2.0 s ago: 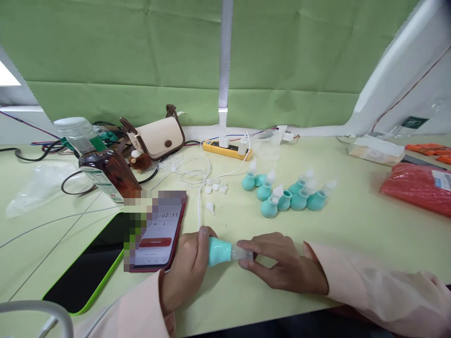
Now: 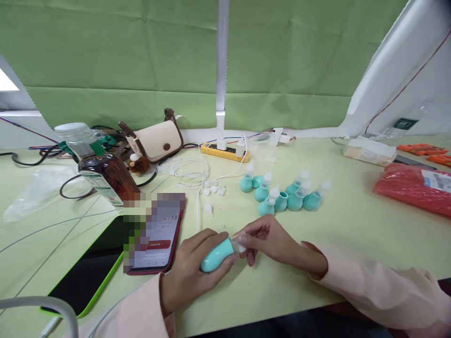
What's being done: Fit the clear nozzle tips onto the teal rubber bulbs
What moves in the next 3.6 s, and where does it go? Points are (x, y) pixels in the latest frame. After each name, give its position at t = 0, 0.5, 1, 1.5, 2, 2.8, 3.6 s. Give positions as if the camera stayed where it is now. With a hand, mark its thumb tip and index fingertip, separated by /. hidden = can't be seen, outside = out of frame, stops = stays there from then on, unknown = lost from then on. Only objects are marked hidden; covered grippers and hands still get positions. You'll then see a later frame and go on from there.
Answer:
teal rubber bulb: (216, 255) (191, 231) (199, 239) (206, 245) (207, 246) (208, 253) (276, 157)
clear plastic connector tube: (238, 244) (215, 217) (223, 230) (230, 240) (231, 242) (232, 249) (285, 143)
white pointed nozzle tip: (209, 208) (218, 216) (230, 225) (244, 235) (244, 238) (245, 246) (292, 138)
left hand: (230, 256)/(231, 240) (211, 226)/(209, 218) (220, 240)/(217, 231) (227, 248)/(224, 238) (229, 250)/(227, 239) (230, 259)/(230, 248) (218, 237)/(228, 230)
right hand: (237, 235)/(235, 249) (211, 222)/(204, 202) (235, 217)/(220, 216) (253, 239)/(245, 233) (249, 249)/(246, 239) (250, 257)/(244, 246) (289, 135)/(294, 141)

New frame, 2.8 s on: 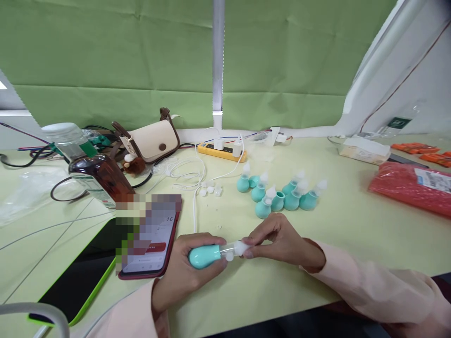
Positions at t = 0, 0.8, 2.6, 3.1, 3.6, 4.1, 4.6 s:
teal rubber bulb: (204, 255) (272, 157) (271, 187) stops
clear plastic connector tube: (228, 251) (281, 143) hidden hidden hidden hidden hidden
white pointed nozzle tip: (241, 248) (288, 138) hidden hidden (251, 184) stops
clear plastic connector tube: (218, 191) (218, 191) hidden (217, 202) (207, 220) (197, 218) (191, 216)
left hand: (226, 261)/(226, 250) (214, 239)/(224, 232) (224, 263)/(229, 262) (214, 242)/(215, 237) (207, 227)/(207, 217) (203, 224)/(198, 213) (197, 220)/(190, 210)
right hand: (246, 259)/(240, 248) (284, 135)/(289, 141) (227, 203)/(210, 192) (213, 205)/(208, 201) (218, 213)/(212, 213) (222, 231)/(217, 232) (224, 223)/(212, 225)

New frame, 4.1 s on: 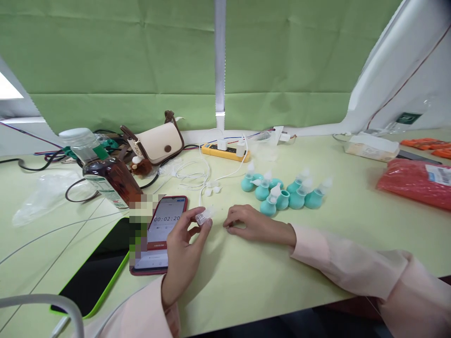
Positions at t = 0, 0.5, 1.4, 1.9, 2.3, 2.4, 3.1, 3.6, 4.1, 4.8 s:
teal rubber bulb: (283, 200) (283, 200) (283, 200) (283, 200) (283, 200) (283, 200) (283, 200) (283, 200) (270, 212) (248, 233)
clear plastic connector tube: (204, 216) (199, 214) (226, 235) (225, 234) (224, 235) (224, 236) (224, 234) (222, 233) (221, 237) (220, 229)
left hand: (210, 222)/(204, 211) (204, 218)/(197, 209) (233, 241)/(234, 228) (231, 239)/(230, 227) (231, 238)/(230, 228) (230, 239)/(229, 228) (229, 236)/(226, 229) (230, 239)/(228, 227) (234, 244)/(226, 234) (225, 230)/(218, 227)
right hand: (228, 229)/(224, 231) (229, 222)/(218, 224) (232, 230)/(226, 231) (235, 249)/(221, 226) (235, 244)/(222, 222) (234, 247)/(221, 226) (240, 224)/(230, 208) (289, 184)/(283, 181) unknown

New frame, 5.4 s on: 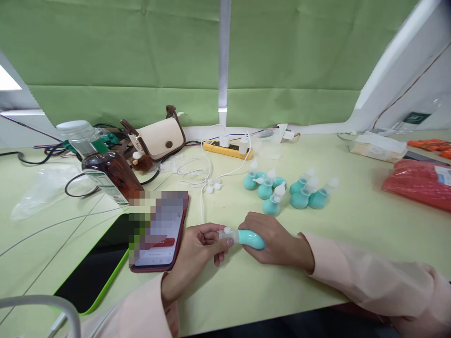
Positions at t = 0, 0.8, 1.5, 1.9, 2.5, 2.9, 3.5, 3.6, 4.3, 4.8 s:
teal rubber bulb: (252, 239) (252, 242) (248, 242) (222, 248) (211, 257) (210, 252) (214, 251) (213, 250) (212, 255) (212, 254)
clear plastic connector tube: (228, 236) (230, 242) (227, 236) (218, 226) (215, 225) (224, 232) (232, 242) (231, 242) (229, 243) (228, 244)
white pointed nozzle tip: (217, 185) (217, 185) (217, 185) (218, 188) (219, 190) (237, 221) (244, 234) (243, 234) (239, 236) (239, 237)
left hand: (235, 241)/(232, 235) (241, 251)/(234, 241) (237, 244)/(235, 232) (224, 227)/(226, 222) (222, 222)/(225, 220) (229, 235)/(227, 230) (239, 248)/(239, 237) (238, 247)/(238, 236) (232, 252)/(238, 237) (235, 252)/(238, 237)
right hand: (246, 239)/(242, 239) (244, 266)/(242, 251) (233, 253)/(229, 236) (221, 205)/(215, 184) (220, 195)/(217, 190) (232, 215)/(225, 216) (242, 243)/(241, 236) (246, 242)/(240, 235) (241, 242)/(237, 238) (242, 245)/(241, 240)

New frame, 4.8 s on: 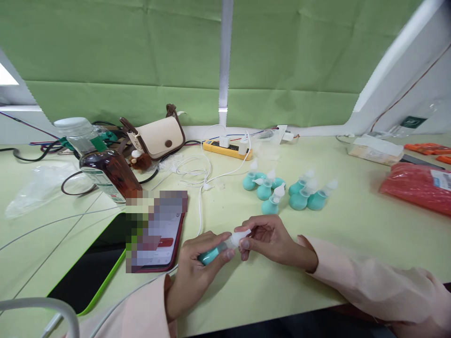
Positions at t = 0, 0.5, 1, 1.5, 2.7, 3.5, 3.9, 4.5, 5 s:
teal rubber bulb: (211, 254) (214, 258) (214, 259) (210, 259) hidden hidden (292, 208) stops
clear plastic connector tube: (227, 244) (231, 253) (232, 254) (229, 251) hidden hidden (300, 199) stops
white pointed nozzle tip: (239, 238) (245, 246) (246, 250) (242, 249) hidden hidden (305, 192) stops
white pointed nozzle tip: (207, 186) (207, 186) (207, 186) (207, 186) (207, 186) (207, 186) (206, 190) (205, 194) (231, 220)
left hand: (234, 253)/(237, 237) (241, 255)/(245, 249) (242, 258)/(247, 255) (237, 259)/(242, 248) (232, 262)/(245, 256) (230, 264)/(245, 261) (230, 263)/(241, 260) (231, 262)/(240, 259) (223, 242)/(230, 239)
right hand: (241, 245)/(240, 240) (251, 258)/(238, 246) (251, 264)/(245, 257) (246, 266)/(236, 252) unknown

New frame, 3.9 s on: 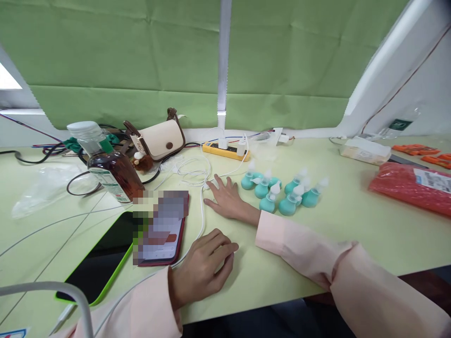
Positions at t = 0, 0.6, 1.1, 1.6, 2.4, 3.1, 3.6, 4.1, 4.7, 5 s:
white pointed nozzle tip: (207, 189) (206, 193) (231, 216) (229, 214) (233, 212) stops
left hand: (231, 255)/(241, 252) (232, 254)/(240, 251) (224, 237)/(230, 234) (235, 227)/(233, 224) (247, 236)/(245, 230) (247, 237)/(250, 230) (245, 234)/(251, 229) (250, 247)/(257, 228) (250, 243)/(253, 224) (246, 239)/(240, 230)
right hand: (206, 200)/(208, 182) (205, 198)/(205, 192) (229, 219)/(226, 216) (236, 213)/(225, 211) (253, 235)/(247, 224) (250, 239)/(242, 224) (251, 239)/(245, 225) (249, 235)/(248, 229) (251, 235)/(248, 225) (253, 237)/(244, 222)

